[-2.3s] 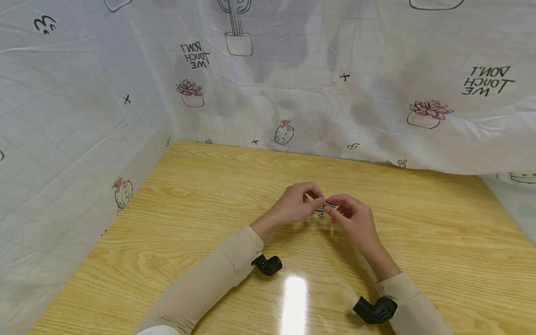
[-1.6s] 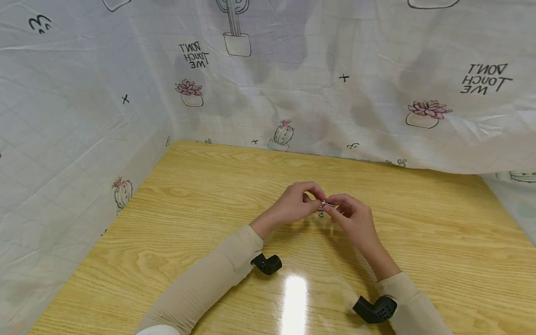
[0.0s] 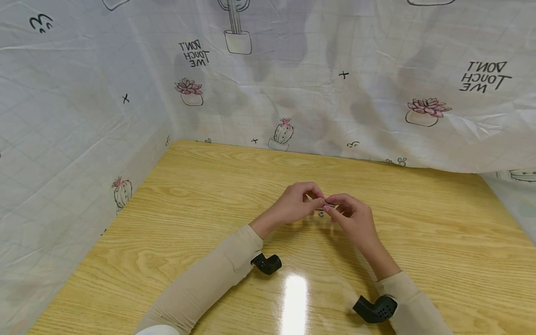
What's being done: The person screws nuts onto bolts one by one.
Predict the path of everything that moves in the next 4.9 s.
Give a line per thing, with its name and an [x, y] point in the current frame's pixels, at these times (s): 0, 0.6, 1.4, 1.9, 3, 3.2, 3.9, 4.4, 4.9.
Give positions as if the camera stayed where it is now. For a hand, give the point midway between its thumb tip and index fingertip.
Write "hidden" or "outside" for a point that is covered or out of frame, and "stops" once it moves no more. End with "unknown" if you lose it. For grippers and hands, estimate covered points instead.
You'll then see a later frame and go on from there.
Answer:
left hand: [323, 203] [323, 203] [322, 202] [323, 204] [320, 209] [320, 208] [317, 199] [319, 205] [316, 213]

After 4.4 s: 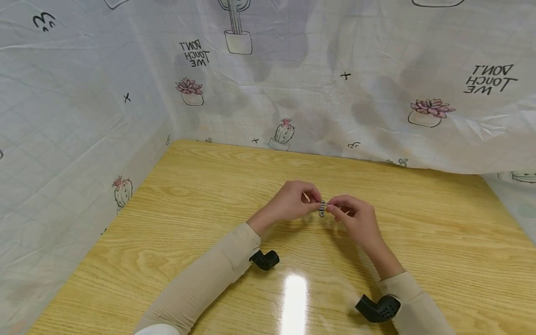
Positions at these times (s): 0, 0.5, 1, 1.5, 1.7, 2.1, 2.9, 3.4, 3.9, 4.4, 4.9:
short silver bolt with nut: [324, 206] [322, 212] [317, 221] [316, 222] [316, 221] stops
left hand: [319, 207] [316, 215] [311, 220] [309, 221] [310, 220] [311, 219] [306, 207] [306, 214] [305, 218] [304, 211] [311, 200]
right hand: [327, 207] [323, 214] [320, 223] [320, 224] [320, 224] [322, 223] [321, 215] [321, 218] [321, 221] [323, 222] [327, 223]

